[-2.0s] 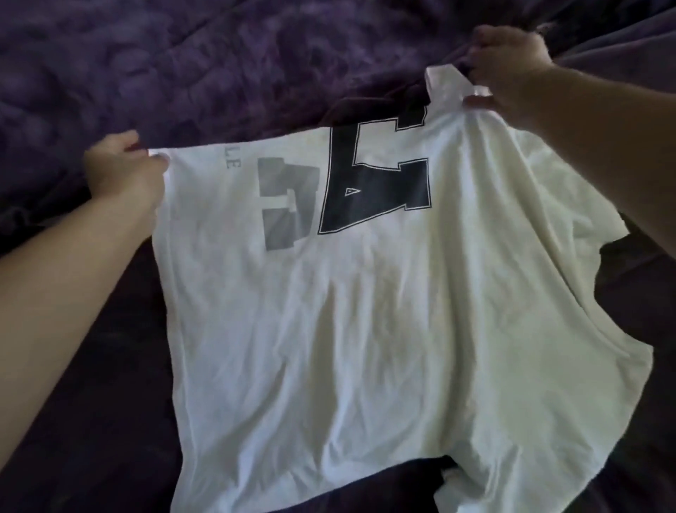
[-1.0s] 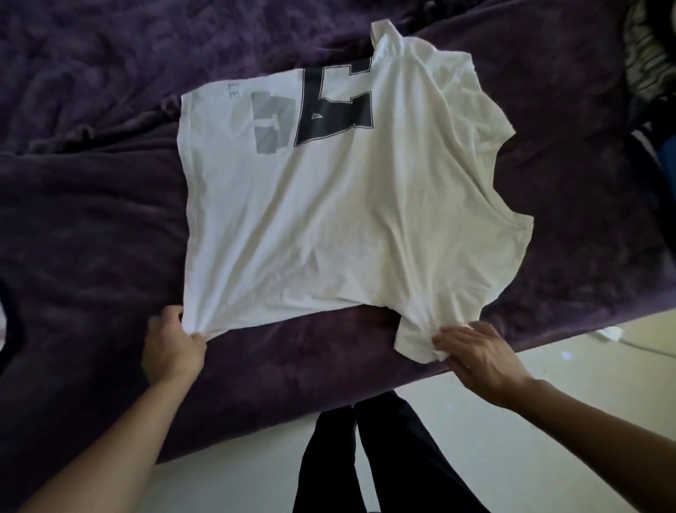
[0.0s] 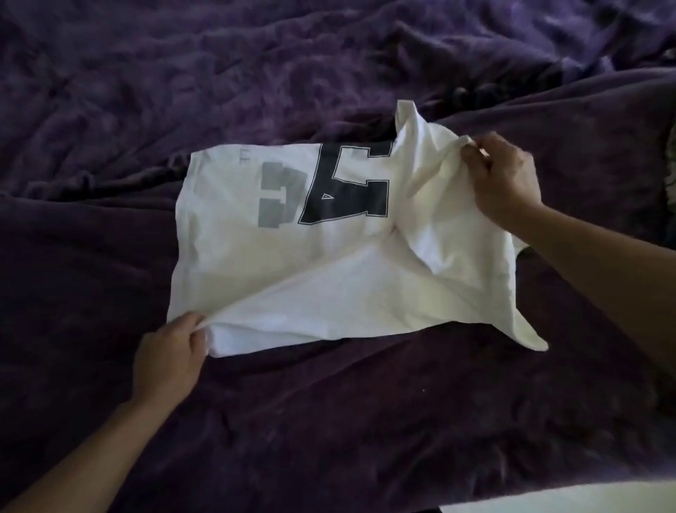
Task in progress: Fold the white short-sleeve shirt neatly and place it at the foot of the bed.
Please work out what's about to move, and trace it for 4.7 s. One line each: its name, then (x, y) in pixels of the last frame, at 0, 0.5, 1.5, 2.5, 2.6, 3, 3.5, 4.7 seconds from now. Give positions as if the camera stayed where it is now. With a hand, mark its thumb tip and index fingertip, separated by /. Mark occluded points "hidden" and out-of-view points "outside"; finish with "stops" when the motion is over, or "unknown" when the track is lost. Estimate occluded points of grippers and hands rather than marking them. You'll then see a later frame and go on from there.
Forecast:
white printed short-sleeve shirt: (354, 249) (351, 212) (356, 200) (362, 201) (360, 204) (361, 201) (362, 190) (298, 208)
left hand: (195, 337)/(198, 331) (214, 154)/(200, 130) (304, 248)/(309, 234) (369, 245)/(370, 231) (370, 244)/(370, 231) (367, 241)/(366, 231) (367, 245)/(365, 232) (237, 255)/(242, 239)
right hand: (469, 146)/(466, 155) (449, 88)/(461, 75) (464, 124)/(463, 123) (420, 96)/(444, 98) (401, 146)/(431, 137) (428, 136)/(427, 149) (454, 142)/(448, 138) (309, 168)/(319, 158)

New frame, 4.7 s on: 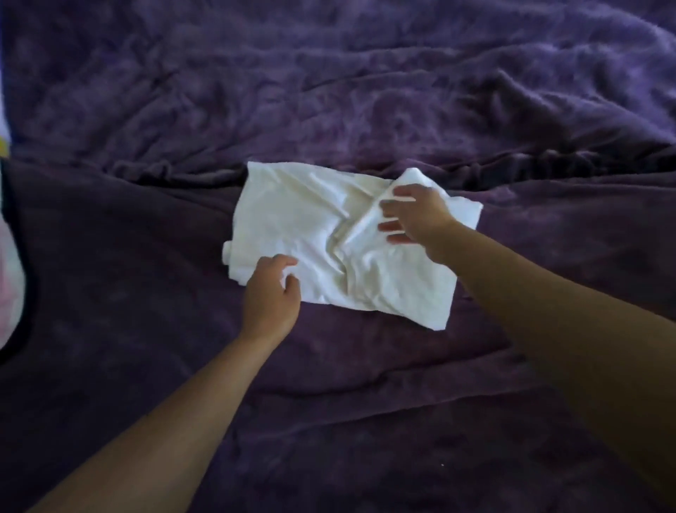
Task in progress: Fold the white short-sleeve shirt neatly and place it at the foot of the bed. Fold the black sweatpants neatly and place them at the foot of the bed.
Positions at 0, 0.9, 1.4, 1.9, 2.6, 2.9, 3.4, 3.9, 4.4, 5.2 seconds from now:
white printed short-sleeve shirt: (359, 243) (270, 233) (293, 233) (406, 397) hidden hidden outside outside stops
left hand: (287, 275)/(296, 259) (190, 276)/(192, 261) (264, 223)/(249, 197) (376, 366)/(373, 324) unknown
right hand: (380, 206)/(390, 195) (233, 214)/(259, 183) (312, 226)/(345, 195) (437, 387)/(466, 350) unknown

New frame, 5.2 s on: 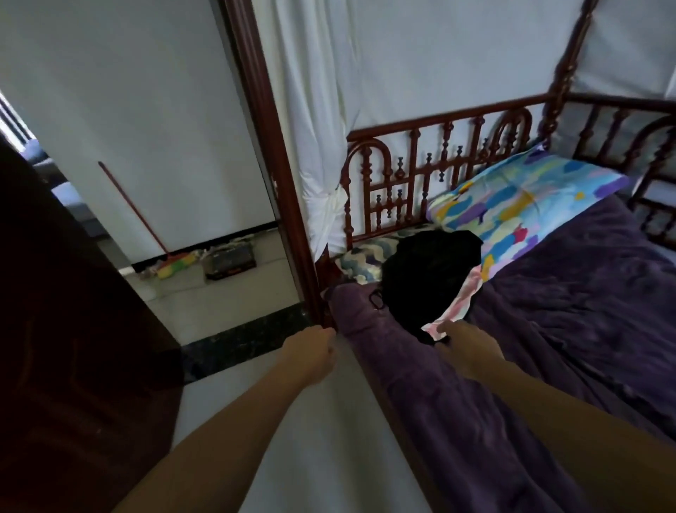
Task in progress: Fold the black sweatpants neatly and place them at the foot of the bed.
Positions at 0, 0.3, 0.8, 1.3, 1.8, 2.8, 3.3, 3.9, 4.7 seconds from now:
black sweatpants with pink stripes: (430, 280) (430, 280) (430, 280) (430, 275) (427, 270) (432, 225) (476, 216) (535, 292) outside
left hand: (335, 342)/(332, 339) (334, 299)/(334, 299) (346, 282)/(346, 284) (379, 293)/(381, 294) (393, 301)/(403, 295) (386, 167)/(390, 164) (448, 92)/(452, 86) (591, 100)/(614, 103) outside
right hand: (435, 341)/(435, 326) (419, 308)/(422, 300) (406, 315)/(411, 314) (409, 332)/(419, 329) (407, 331)/(417, 326) (498, 198)/(494, 189) (614, 186)/(600, 187) outside unknown

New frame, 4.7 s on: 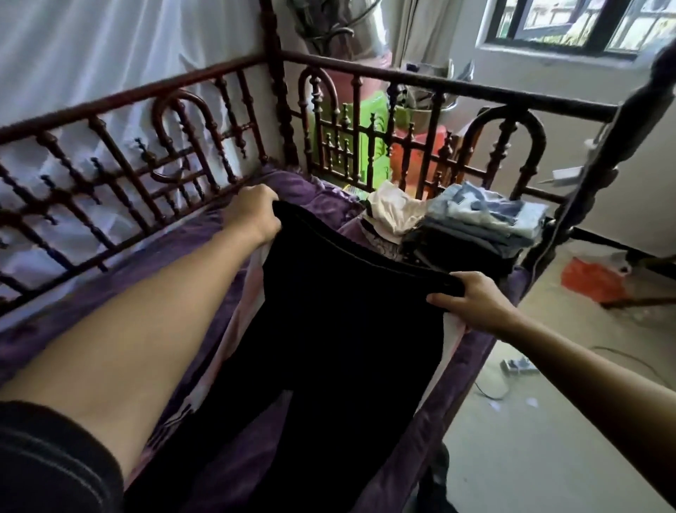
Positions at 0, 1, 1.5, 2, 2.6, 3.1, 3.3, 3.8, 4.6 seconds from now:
black sweatpants with pink stripes: (322, 365) (346, 362) (337, 381) (322, 363) (302, 366) (273, 391) (246, 404) (244, 402) (311, 359)
left hand: (270, 216)/(278, 215) (357, 399)/(356, 399) (348, 482)/(336, 454) (263, 425)/(258, 413) (260, 431)/(244, 425) outside outside (130, 501)/(123, 503) (286, 405)/(275, 400)
right hand: (427, 297)/(434, 296) (431, 355)/(416, 352) (443, 369)/(414, 349) (395, 283)/(393, 282) (340, 338)/(329, 330) (245, 434)/(244, 433) (212, 436)/(198, 423) (200, 464)/(186, 441) (337, 348)/(336, 340)

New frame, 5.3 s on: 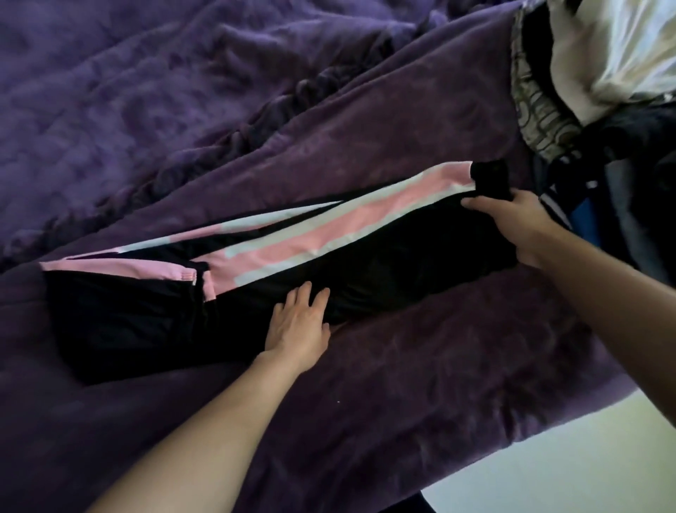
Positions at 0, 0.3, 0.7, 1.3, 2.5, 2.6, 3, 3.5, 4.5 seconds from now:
black sweatpants with pink stripes: (296, 275) (228, 285) (219, 294) (158, 304) (176, 369) (204, 400) (483, 433) hidden outside
left hand: (329, 318)/(326, 282) (271, 320)/(267, 297) (180, 358)/(169, 321) (116, 357)/(116, 338) (130, 363)/(127, 331) (152, 390)/(151, 355) (422, 415)/(404, 364) unknown
right hand: (459, 202)/(470, 200) (313, 224)/(346, 169) (289, 261)/(302, 237) (187, 292)/(214, 247) (201, 345)/(229, 298) (233, 369)/(263, 317) (526, 389)/(573, 311) unknown

